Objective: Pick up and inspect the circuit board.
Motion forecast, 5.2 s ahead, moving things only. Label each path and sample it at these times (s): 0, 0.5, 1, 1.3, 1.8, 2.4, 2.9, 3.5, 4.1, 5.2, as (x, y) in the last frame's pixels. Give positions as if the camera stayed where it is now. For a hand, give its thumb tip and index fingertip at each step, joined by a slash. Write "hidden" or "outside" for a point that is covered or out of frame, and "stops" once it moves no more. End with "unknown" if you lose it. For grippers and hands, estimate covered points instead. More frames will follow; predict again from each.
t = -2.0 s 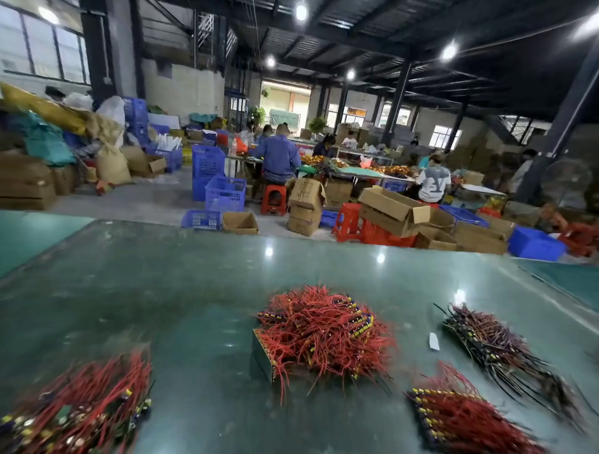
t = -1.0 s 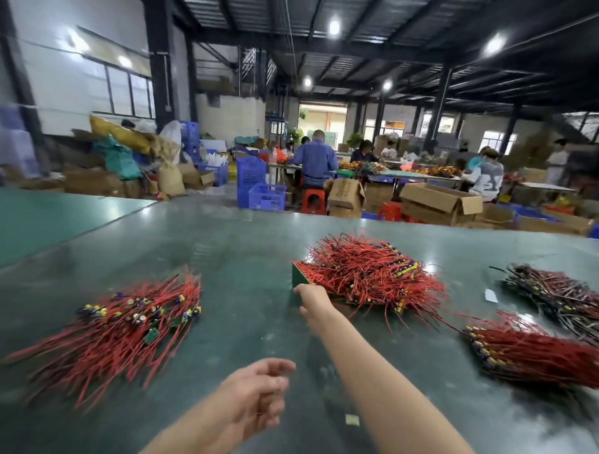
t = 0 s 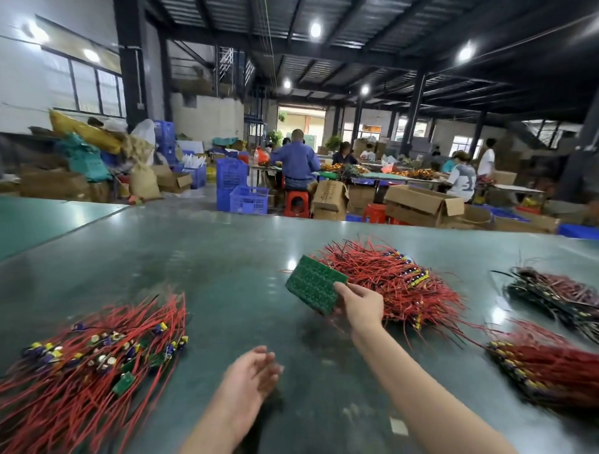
green circuit board panel with red wires: (316, 284) (322, 321) (319, 340) (310, 349) (303, 351) (294, 332) (293, 346) (292, 349) (300, 354) (314, 355)
left hand: (266, 359)/(269, 350) (273, 319)/(265, 302) (318, 346)/(304, 322) (315, 354)/(293, 324) (321, 360)/(294, 316) (296, 342)/(296, 321) (305, 350)/(296, 322) (308, 341)/(300, 320) (313, 357)/(305, 343) (334, 350)/(325, 339)
right hand: (333, 285)/(335, 286) (358, 314)/(351, 308) (340, 337)/(348, 325) (331, 345)/(343, 337) (327, 349)/(326, 336) (318, 356)/(323, 334) (340, 362)/(325, 334) (315, 351)/(311, 337) (324, 356)/(316, 345) (356, 332)/(349, 359)

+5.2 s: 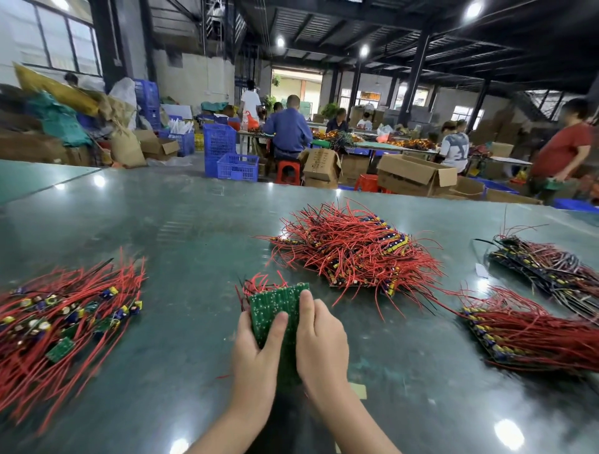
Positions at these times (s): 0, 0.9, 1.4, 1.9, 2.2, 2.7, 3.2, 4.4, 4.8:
green circuit board panel with red wires: (278, 321) (266, 307) (257, 309) (269, 301) (303, 293) (291, 307) (289, 301) (302, 298) (289, 282)
narrow green circuit board strip with red wires: hidden hidden hidden hidden (259, 309) (237, 286) (233, 307) stops
left hand: (286, 315)/(279, 304) (264, 316)/(268, 311) (262, 327)/(259, 319) (268, 309)/(253, 302) (266, 300)/(257, 300) (273, 305)/(272, 284) (268, 320)/(262, 298) (289, 284)/(277, 270) (311, 264)/(268, 259)
right hand: (310, 296)/(306, 325) (296, 260)/(287, 287) (284, 264)/(282, 285) (294, 255)/(291, 273) (329, 268)/(320, 280) (328, 286)/(307, 294) (291, 269)/(294, 289) (329, 244)/(321, 261) (356, 254)/(356, 237)

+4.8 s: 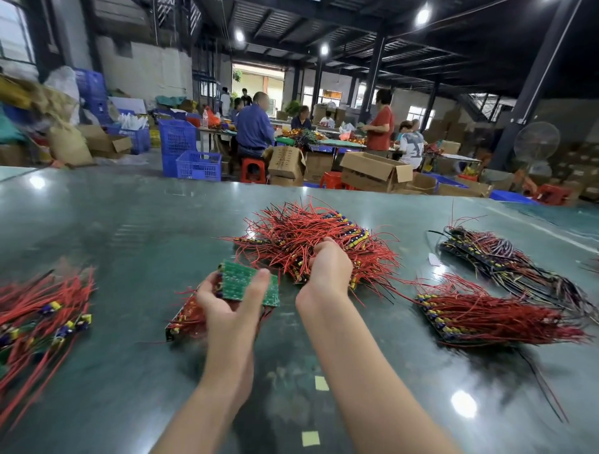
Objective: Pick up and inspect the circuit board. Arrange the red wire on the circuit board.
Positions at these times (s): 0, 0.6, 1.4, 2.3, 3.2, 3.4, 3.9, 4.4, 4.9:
green circuit board panel with red wires: (249, 285) (267, 299) (267, 300) (300, 292) (337, 310) (348, 304) stops
narrow green circuit board strip with red wires: (183, 316) (183, 316) (183, 316) (183, 316) (183, 316) (208, 307) (207, 277) (260, 303) (239, 314)
square circuit board piece with red wires: hidden hidden hidden (244, 300) (306, 304) stops
left hand: (270, 265)/(227, 262) (268, 273)/(251, 272) (260, 304)/(245, 283) (260, 303)/(235, 287) (240, 252)/(224, 241) (217, 278)/(209, 297) (193, 286)/(196, 276) (228, 313)/(247, 282) (242, 326)/(214, 290)
right hand: (316, 252)/(316, 235) (309, 247)/(307, 237) (269, 302)/(281, 290) (282, 293)/(292, 287) (355, 301)/(391, 286) (302, 295)/(291, 283) (279, 318)/(287, 292) (272, 299)/(271, 287) (259, 316)/(258, 316)

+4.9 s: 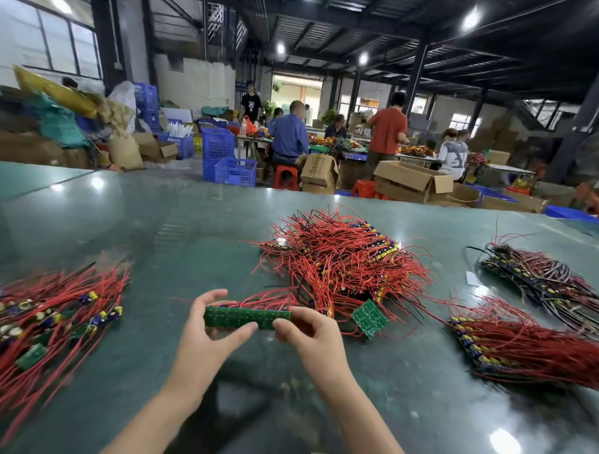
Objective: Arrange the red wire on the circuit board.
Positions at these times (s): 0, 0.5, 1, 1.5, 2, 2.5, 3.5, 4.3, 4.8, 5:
narrow green circuit board strip with red wires: (247, 318) (236, 329) (223, 324) (196, 334) stops
tiny circuit board with red and black wires: hidden hidden (310, 299) (271, 315) (264, 318) (261, 323) (258, 326) (258, 327) (270, 333) (261, 331)
left hand: (256, 330)/(231, 292) (258, 333)/(221, 316) (238, 324)/(210, 312) (276, 342)/(268, 308) (268, 331)/(258, 327) (264, 333)/(258, 343) (262, 334)/(248, 350) (262, 339)/(239, 356) (274, 346)/(254, 359) (266, 343)/(237, 351)
right hand: (273, 322)/(272, 322) (268, 326)/(266, 327) (303, 307)/(303, 298) (258, 326)/(252, 307) (269, 312)/(258, 309) (266, 320)/(263, 315) (296, 305)/(295, 300) (320, 295)/(323, 293) (343, 290)/(337, 290) (339, 291)/(340, 286)

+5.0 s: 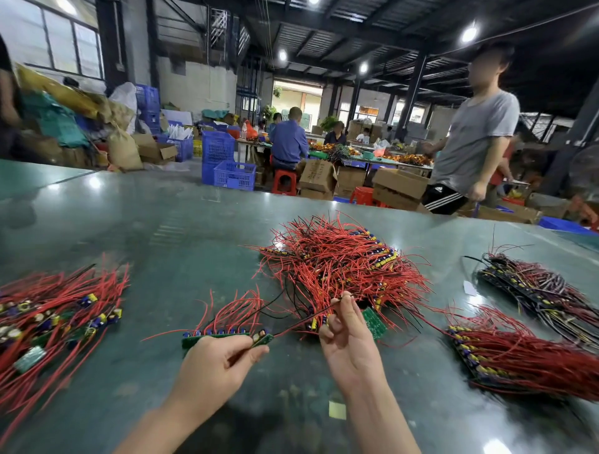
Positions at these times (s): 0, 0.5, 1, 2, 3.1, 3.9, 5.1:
tiny circuit board with red and black wires: (262, 338) (271, 340) (264, 332) (327, 308) (272, 326) (272, 339) (249, 303)
left hand: (267, 350)/(238, 358) (271, 354)/(256, 366) (262, 344)/(260, 347) (252, 340)/(251, 359) (249, 338)/(255, 325) (261, 345)/(252, 357) (200, 309)/(212, 306)
right hand: (340, 299)/(341, 294) (354, 296)/(348, 293) (262, 341)/(266, 325) (324, 309)/(328, 302) (277, 321)/(272, 314) (281, 327)/(278, 327) (322, 307)/(318, 303)

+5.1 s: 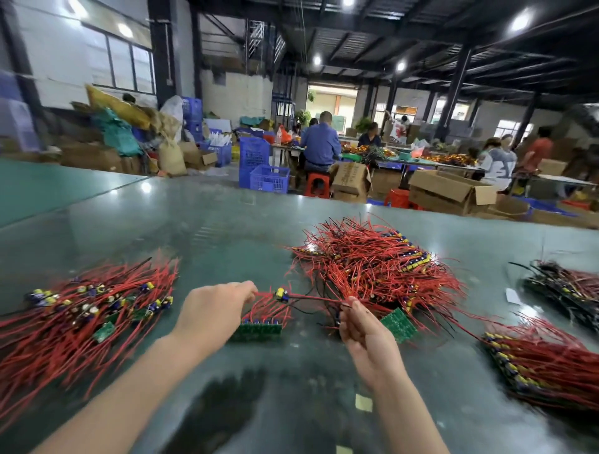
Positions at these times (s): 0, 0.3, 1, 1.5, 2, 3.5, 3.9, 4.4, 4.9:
narrow green circuit board strip with red wires: (255, 329) (255, 329) (255, 329) (278, 318) (275, 315) (250, 325) stops
tiny circuit board with red and black wires: (282, 295) (149, 259) (148, 287) stops
tiny circuit board with red and black wires: hidden hidden hidden hidden hidden (337, 313) (338, 323) (324, 310) (305, 329)
left hand: (239, 299)/(249, 297) (103, 275)/(110, 279) (251, 326)/(246, 298) (277, 318)/(278, 307) (287, 331)/(268, 308) (291, 333)/(294, 315) (285, 357)/(300, 328) (238, 317)/(240, 299) (303, 334)/(323, 351)
right hand: (350, 304)/(346, 300) (339, 313)/(333, 310) (317, 337)/(301, 328) (304, 327)/(298, 314) (301, 324)/(300, 315) (327, 308)/(333, 290) (329, 328)/(321, 297) (329, 311)/(318, 292) (303, 320)/(297, 311)

